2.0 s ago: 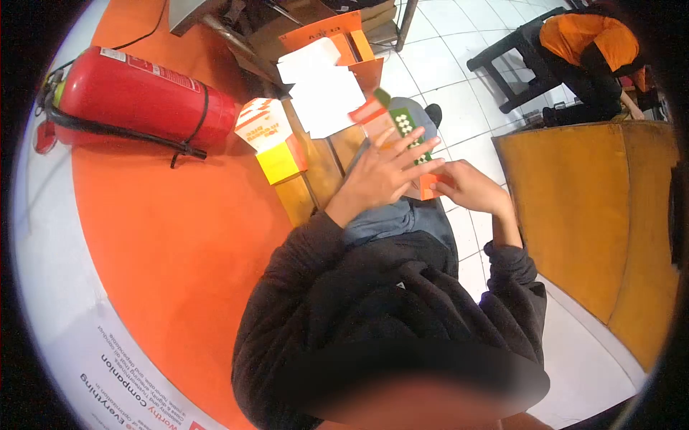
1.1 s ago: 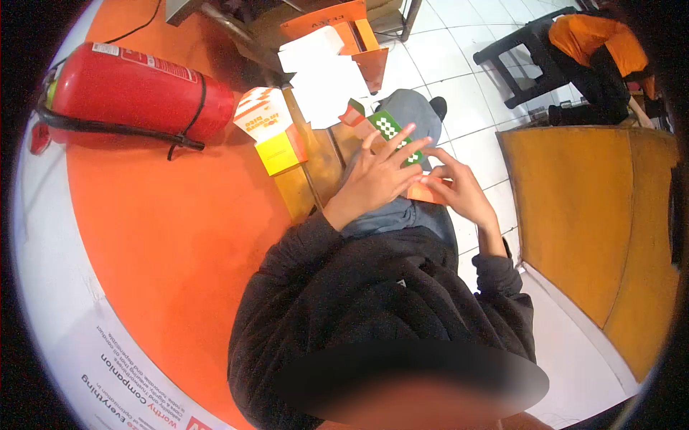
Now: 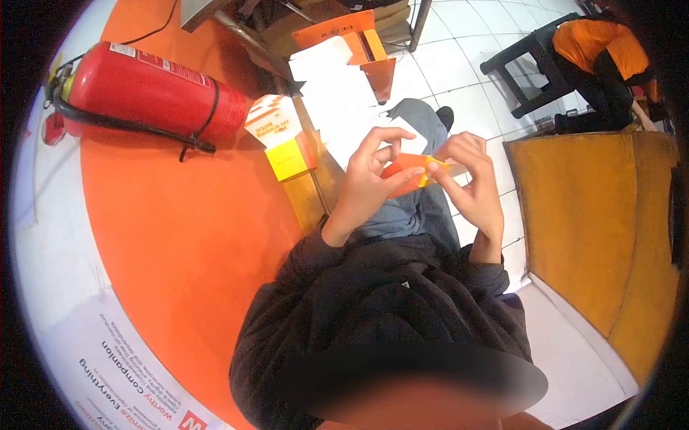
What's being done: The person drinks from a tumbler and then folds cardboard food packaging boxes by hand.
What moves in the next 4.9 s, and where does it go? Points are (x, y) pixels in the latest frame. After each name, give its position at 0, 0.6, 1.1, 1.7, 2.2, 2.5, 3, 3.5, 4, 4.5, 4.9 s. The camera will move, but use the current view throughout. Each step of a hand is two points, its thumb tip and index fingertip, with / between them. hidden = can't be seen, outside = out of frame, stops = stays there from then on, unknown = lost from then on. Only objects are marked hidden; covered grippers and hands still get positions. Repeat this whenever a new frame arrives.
printed cardboard food box: (401, 159) (415, 140) (390, 161) (374, 164) (409, 94) (397, 133) (424, 141) (426, 141) (427, 154) (440, 177) (455, 164)
left hand: (417, 168)/(414, 144) (396, 133)/(391, 125) (413, 166)/(399, 132) (404, 166)/(387, 129) (358, 127)/(362, 117) (323, 126)/(339, 143) (411, 166)/(386, 159) (389, 147)/(375, 152) (396, 151)/(388, 155) (400, 183)/(393, 181) (424, 180)/(419, 178)
right hand: (435, 164)/(444, 161) (401, 169)/(418, 152) (421, 157)/(429, 146) (415, 169)/(414, 149) (460, 122)/(468, 83) (415, 168)/(418, 148) (426, 170)/(429, 160) (412, 171)/(419, 162) (402, 174)/(408, 165) (409, 197)/(410, 176) (422, 176)/(425, 169)

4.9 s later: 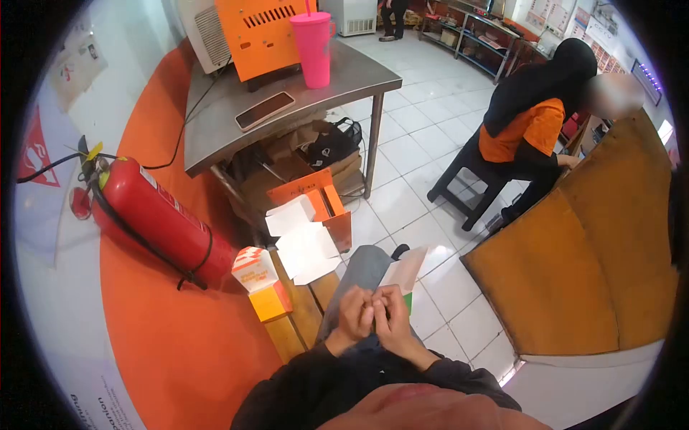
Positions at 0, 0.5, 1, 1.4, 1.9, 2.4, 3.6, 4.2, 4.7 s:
printed cardboard food box: (394, 288) (357, 301) (366, 291) (370, 291) (365, 305) (377, 300) (404, 309) (391, 316) (361, 290)
left hand: (371, 304)/(369, 304) (346, 283)/(334, 260) (343, 290)/(336, 276) (328, 275)/(327, 261) (330, 276)/(334, 265) (343, 274)/(347, 262) (392, 297)/(391, 287) (378, 296)/(372, 289) (377, 286)/(369, 278)
right hand: (372, 302)/(373, 297) (369, 327)/(375, 325) (365, 308)/(366, 301) (405, 277)/(402, 274) (545, 256)/(535, 259) (381, 204)/(376, 202) (402, 289)/(403, 284) (392, 294)/(387, 287) (385, 288)/(389, 278)

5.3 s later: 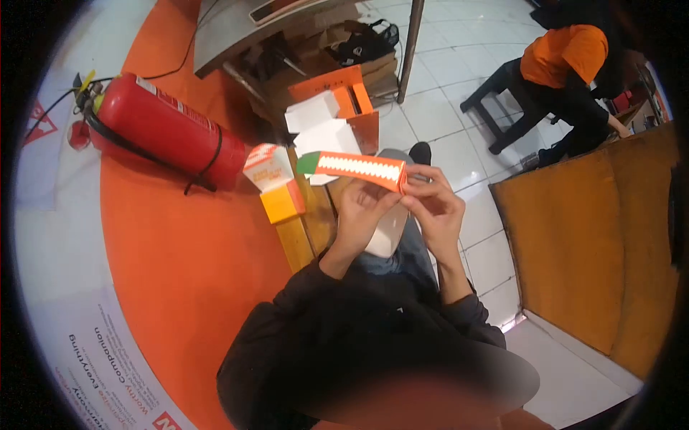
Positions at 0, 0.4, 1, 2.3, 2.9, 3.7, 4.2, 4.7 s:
printed cardboard food box: (371, 196) (379, 180) (406, 181) (403, 206) (399, 214) (387, 205) (377, 219) (376, 231)
left hand: (395, 196)/(391, 174) (380, 184)/(385, 168) (363, 173)/(363, 156) (379, 201)/(383, 203) (389, 216)/(390, 213) (360, 172)/(370, 155) (351, 175)/(352, 170) (373, 206)/(383, 175)
right hand: (401, 201)/(402, 187) (391, 198)/(389, 178) (384, 214)/(379, 196) (400, 210)/(403, 202) (398, 220)/(400, 214) (412, 197)/(408, 185) (386, 187)/(386, 194) (398, 189)/(386, 185)

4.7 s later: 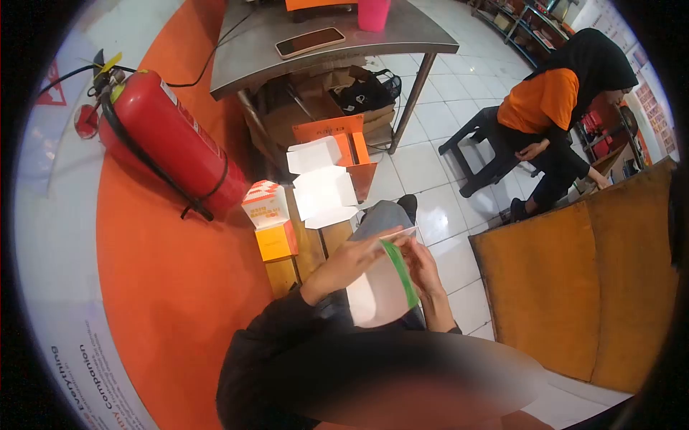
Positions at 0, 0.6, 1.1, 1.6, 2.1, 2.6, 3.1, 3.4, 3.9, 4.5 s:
printed cardboard food box: (382, 279) (319, 248) (267, 223) (270, 217) (269, 222) stops
printed cardboard food box blank: (322, 182) (322, 182) (322, 182) (322, 182) (321, 182) (319, 177) (315, 158) (392, 152) (406, 215) (377, 251)
left hand: (386, 258)/(397, 230) (247, 253)/(266, 236) (266, 247)/(249, 241) (291, 239)/(275, 215) (300, 213)/(296, 203) (317, 193)/(313, 190) (328, 181)/(331, 176) (357, 199)/(355, 171) (375, 223)/(381, 216) (385, 259)/(396, 254)
right hand: (406, 242)/(393, 237) (345, 234)/(345, 223) (274, 218)/(263, 209) (294, 205)/(302, 182) (311, 207)/(312, 193) (323, 198)/(322, 196) (334, 199)/(334, 188) (358, 194)/(357, 187) (382, 238)/(379, 237) (417, 270)/(420, 262)

